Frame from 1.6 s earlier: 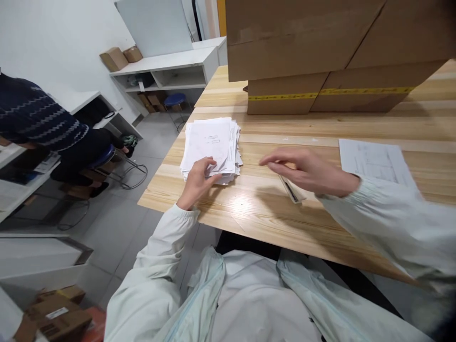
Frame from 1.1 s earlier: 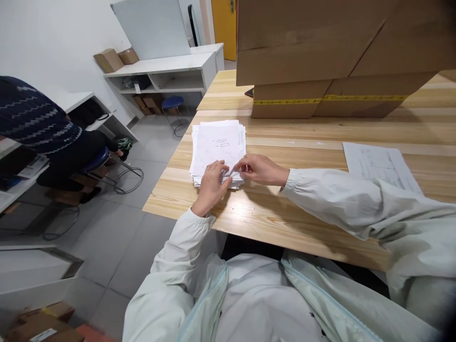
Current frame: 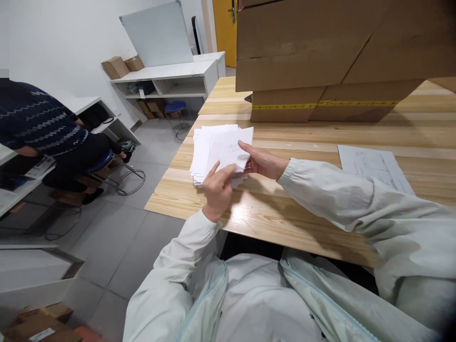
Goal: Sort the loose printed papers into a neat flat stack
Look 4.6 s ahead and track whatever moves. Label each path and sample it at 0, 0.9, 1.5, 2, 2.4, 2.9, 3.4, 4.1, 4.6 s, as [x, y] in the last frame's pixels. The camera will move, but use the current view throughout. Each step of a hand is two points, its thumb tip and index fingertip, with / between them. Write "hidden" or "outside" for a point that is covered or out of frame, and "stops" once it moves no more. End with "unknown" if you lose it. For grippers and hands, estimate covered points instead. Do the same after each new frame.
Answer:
white sheets with handwritten sketches: [229, 152] [276, 192] [303, 211] [309, 224] [310, 225] [330, 242] [341, 242] [359, 257] [350, 237]
left hand: [230, 174]/[238, 169] [269, 184]/[267, 179] [290, 199]/[292, 198] [286, 203]/[301, 209] [289, 206]/[300, 202] [322, 219]/[309, 217] [324, 215]/[312, 218] [344, 258]/[335, 231] [340, 255]/[335, 230]
right hand: [234, 147]/[234, 158] [302, 231]/[296, 222] [336, 210]/[323, 204] [333, 209]/[327, 214] [334, 213]/[328, 216] [320, 209]/[311, 209] [346, 214]/[337, 208] [380, 238]/[376, 223] [373, 221]/[370, 205]

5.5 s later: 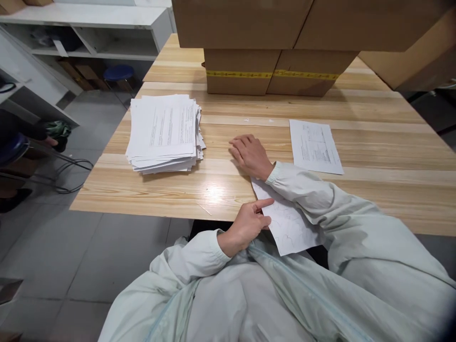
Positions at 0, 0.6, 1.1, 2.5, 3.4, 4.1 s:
white sheets with handwritten sketches: [289, 223] [322, 197] [253, 179] [314, 147] stops
left hand: [274, 224]/[275, 201] [286, 225]/[322, 209] [232, 189]/[236, 167] [220, 187]/[218, 179] [180, 158]/[180, 148] [182, 157]/[180, 148]
right hand: [230, 151]/[228, 146] [393, 153]/[336, 163] [291, 196]/[278, 180] [339, 162]/[335, 157] [330, 169]/[336, 145] [200, 155]/[193, 152]

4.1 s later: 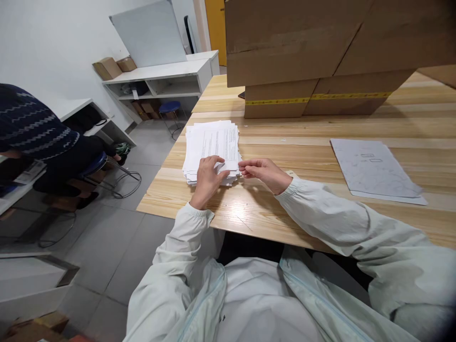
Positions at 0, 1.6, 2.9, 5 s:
white sheets with printed paragraphs: [212, 146] [260, 204] [256, 199] [312, 181]
right hand: [243, 170]/[238, 167] [273, 206]/[273, 183] [255, 226]/[269, 187] unknown

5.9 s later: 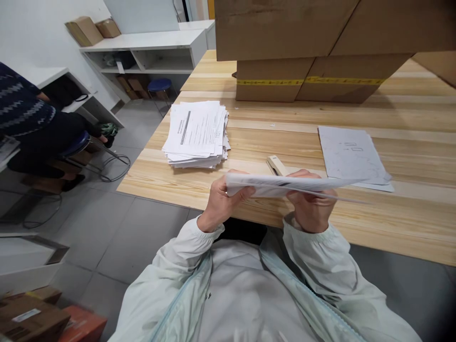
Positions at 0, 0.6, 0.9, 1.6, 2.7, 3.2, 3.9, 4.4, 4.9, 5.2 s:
white sheets with printed paragraphs: [285, 184] [300, 173] [322, 228] [330, 212] [345, 244] [406, 155] [370, 140] [360, 146] [355, 149] [353, 151]
left hand: [257, 189]/[254, 184] [258, 182]/[259, 176] [301, 240]/[318, 242] [307, 222]/[318, 213] [313, 234]/[332, 232] [332, 218]/[377, 191] [251, 191]/[245, 174] [249, 192]/[245, 177] stops
right hand: [280, 190]/[285, 187] [312, 178]/[302, 183] unknown

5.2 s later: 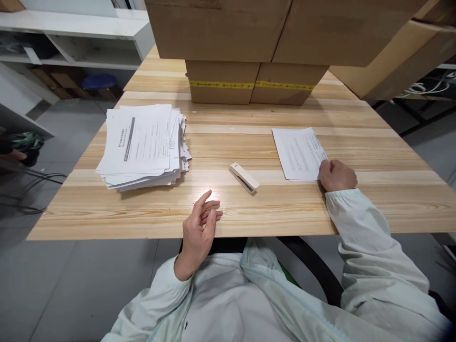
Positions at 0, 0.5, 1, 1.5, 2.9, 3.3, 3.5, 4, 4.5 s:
printed form sheets with dark header band: [140, 141] [140, 141] [140, 141] [140, 141] [136, 141] [163, 167] [201, 216] [229, 214] [250, 217]
left hand: [214, 210]/[209, 193] [214, 210]/[210, 193] [214, 210]/[209, 192] [214, 209]/[208, 192] [156, 168]/[158, 164] [172, 206]/[180, 203] [162, 217]/[135, 180] [208, 211]/[168, 184] [233, 233]/[237, 218]
right hand: [325, 163]/[323, 169] [324, 165]/[325, 166] [327, 165]/[327, 167] [329, 166]/[326, 168] [170, 167]/[174, 165] [167, 161]/[173, 167] [220, 203]/[213, 194] [246, 213]/[242, 191] unknown

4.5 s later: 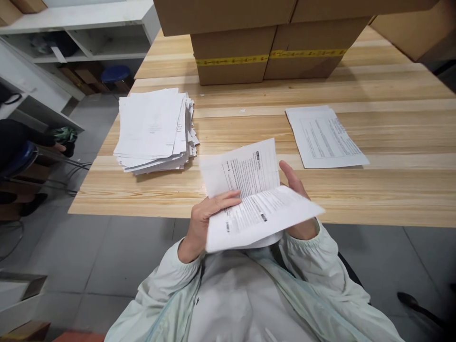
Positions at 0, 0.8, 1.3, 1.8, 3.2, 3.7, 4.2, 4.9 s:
printed form sheets with dark header band: [253, 198] [251, 217] [235, 206] [237, 210] [233, 170] [234, 179] [223, 195] [244, 216]
left hand: [237, 215]/[241, 201] [215, 204]/[210, 186] [215, 199]/[219, 185] [217, 198]/[228, 187] [188, 175]/[186, 172] [168, 163]/[166, 164] [165, 173]/[176, 169] [135, 154]/[177, 134]

